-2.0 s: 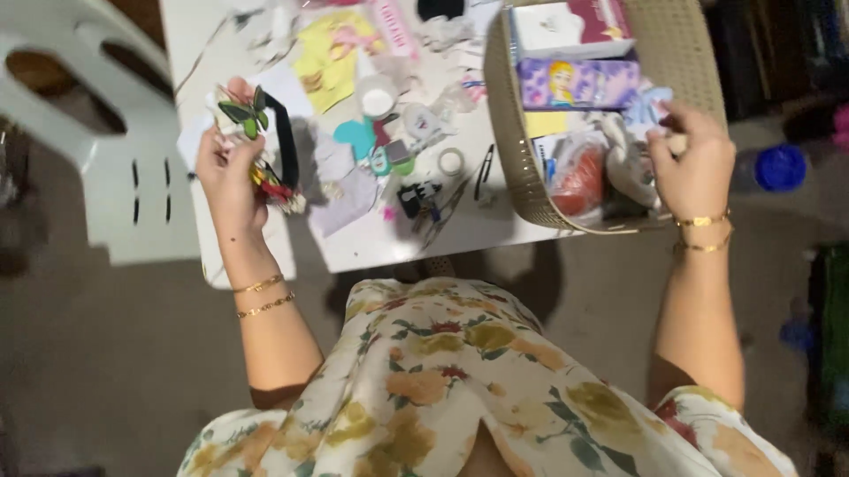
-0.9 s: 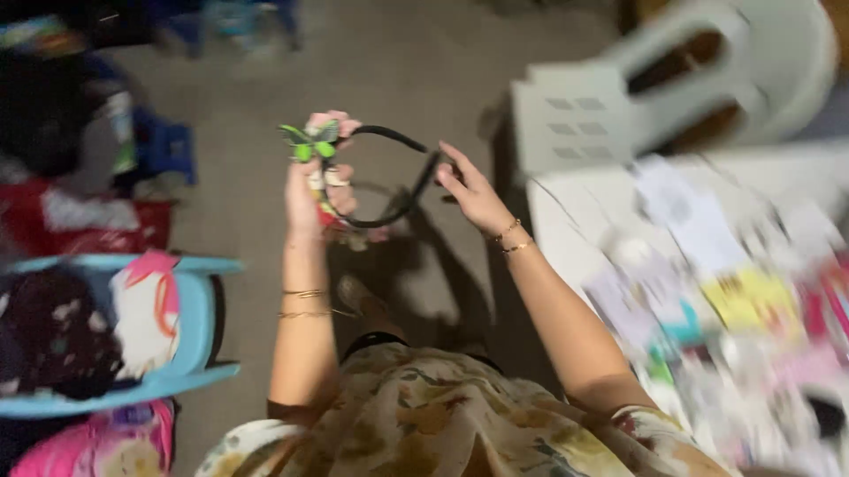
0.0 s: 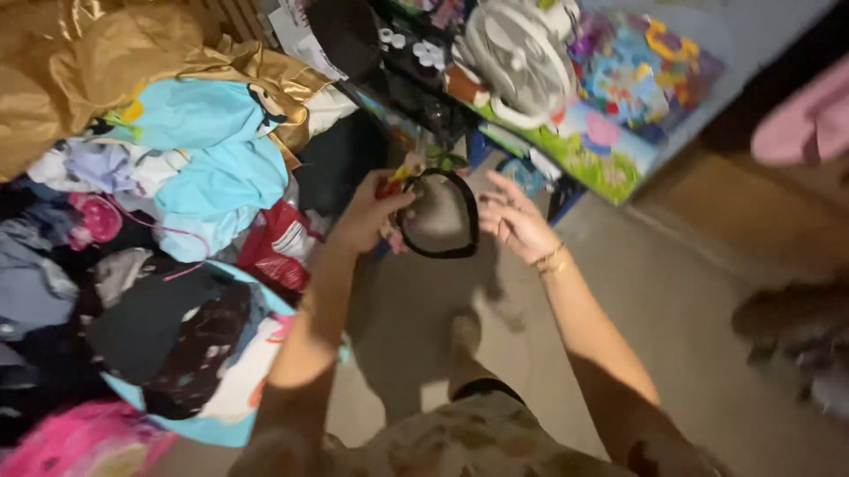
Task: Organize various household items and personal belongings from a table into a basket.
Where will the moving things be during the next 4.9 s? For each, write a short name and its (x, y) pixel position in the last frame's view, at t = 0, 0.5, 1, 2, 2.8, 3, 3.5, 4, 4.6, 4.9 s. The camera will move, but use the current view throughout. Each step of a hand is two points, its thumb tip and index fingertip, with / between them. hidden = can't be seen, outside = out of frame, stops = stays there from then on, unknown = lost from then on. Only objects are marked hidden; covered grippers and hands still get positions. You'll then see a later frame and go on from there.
bunch of headbands with butterfly and flowers: (427, 205) outside outside outside outside hidden hidden hidden hidden hidden
left hand: (410, 186)/(405, 169) outside outside outside outside outside (834, 343)/outside outside outside outside
right hand: (492, 202)/(487, 174) outside outside outside outside (646, 18)/outside (769, 407)/outside outside outside outside

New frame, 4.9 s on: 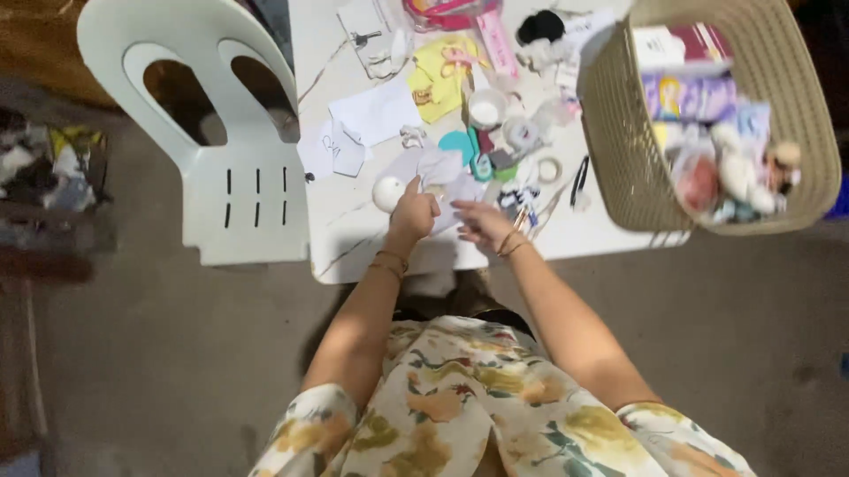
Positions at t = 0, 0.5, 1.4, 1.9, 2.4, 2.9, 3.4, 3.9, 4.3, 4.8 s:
white plastic scoop cup: (486, 109) (486, 109) (486, 109) (486, 109) (486, 109) (486, 109) (486, 109) (488, 100) (473, 72) (504, 80)
crumpled white paper: (438, 168) (439, 144) (377, 62) (429, 58) (425, 138) (421, 162) stops
small tape roll: (548, 170) (548, 170) (548, 170) (548, 170) (548, 170) (579, 198) (542, 142) (537, 127) (533, 114) (601, 134)
round white item in clear packet: (521, 135) (521, 135) (521, 135) (521, 135) (521, 135) (521, 135) (521, 135) (531, 121) (539, 108) (587, 125)
small green ball: (504, 171) (504, 171) (504, 171) (504, 171) (504, 171) (465, 145) (425, 117) hidden hidden hidden
left hand: (427, 211)/(434, 207) (424, 170)/(429, 161) (385, 81)/(370, 68) (438, 54)/(430, 38) (438, 132)/(433, 108) (509, 172)/(516, 146) (433, 120)/(425, 107) (467, 104)/(468, 98) (460, 87)/(459, 88) (486, 89)/(485, 97)
right hand: (459, 213)/(450, 204) (468, 194)/(457, 189) (431, 95)/(429, 80) (574, 172)/(577, 169) (558, 168)/(561, 160) (577, 202)/(582, 201) (537, 150)/(545, 123) (514, 134)/(511, 110) (536, 127)/(550, 94) (578, 138)/(599, 108)

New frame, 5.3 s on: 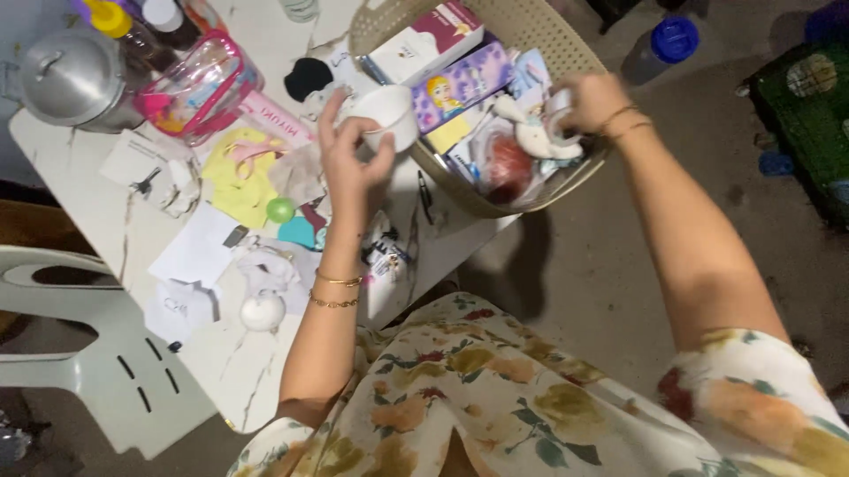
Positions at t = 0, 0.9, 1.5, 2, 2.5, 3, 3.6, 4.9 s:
white plastic scoop cup: (385, 117) (492, 113) (542, 92) (570, 97) (577, 93) (556, 99) stops
teal round lid: (297, 232) (297, 232) (297, 232) (297, 232) (297, 232) (297, 232) (297, 232) (269, 197)
teal plastic toy with handle: (329, 242) (329, 242) (329, 242) (329, 242) (329, 242) (329, 242) (331, 242) (456, 154)
left hand: (381, 139)/(369, 133) (497, 127)/(488, 118) (527, 96)/(524, 98) (563, 75)/(553, 86) (578, 84)/(558, 77) (305, 179)/(303, 167) (329, 268)/(328, 259) (267, 198)/(261, 198)
right hand: (559, 129)/(553, 93) (586, 135)/(587, 109) (613, 84)/(608, 66) (581, 122)/(592, 100) (603, 110)/(605, 96) (463, 138)/(446, 107) (331, 250)/(316, 246) (452, 182)/(439, 144)

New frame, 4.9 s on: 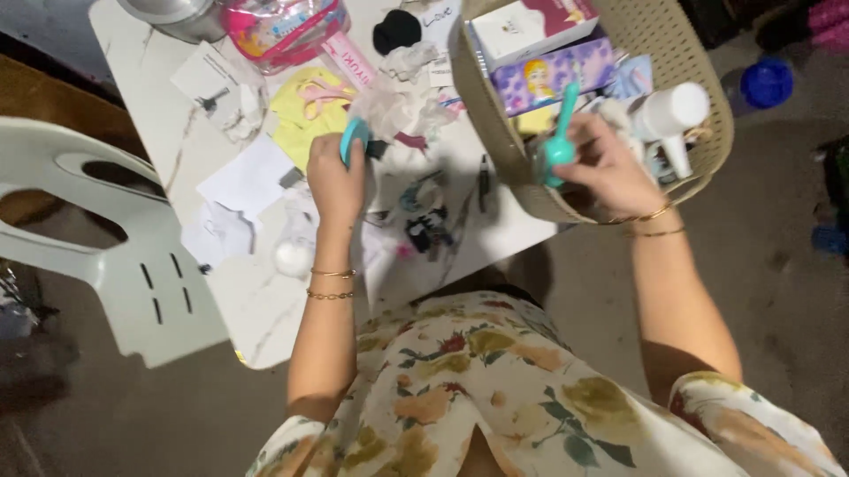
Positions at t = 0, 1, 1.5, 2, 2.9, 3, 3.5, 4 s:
teal round lid: (354, 140) (631, 159) (652, 166) (637, 164) (647, 164) stops
teal plastic toy with handle: (560, 143) (616, 205) stops
blue patterned hair clips: (422, 193) (422, 193) (422, 193) (422, 193) (422, 193) (419, 198) (446, 152) (572, 182)
left hand: (357, 141)/(349, 140) (615, 168)/(618, 140) (584, 177)/(588, 146) (635, 175)/(633, 154) (407, 206)/(408, 202) (369, 203)/(367, 195) (395, 200)/(396, 192) (440, 188)/(437, 190)
right hand: (557, 170)/(555, 127) (670, 157)/(644, 140) (680, 153)/(656, 138) (671, 146)/(663, 142) (456, 193)/(442, 179) (441, 189)/(422, 172) (454, 175)/(458, 151) (568, 207)/(572, 162)

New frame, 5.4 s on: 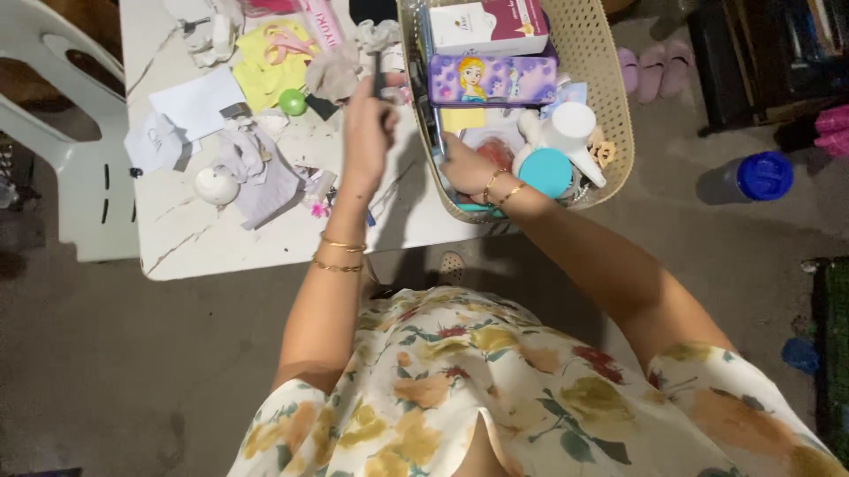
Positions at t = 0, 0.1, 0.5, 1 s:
long black hair clip: (378, 77) (409, 84) (468, 100) hidden
left hand: (375, 101)/(393, 81) (405, 105)/(425, 84) (468, 115)/(483, 109) (469, 175)/(470, 166)
right hand: (442, 166)/(436, 136) (442, 174)/(434, 148) (484, 122)/(477, 135) (471, 164)/(468, 158)

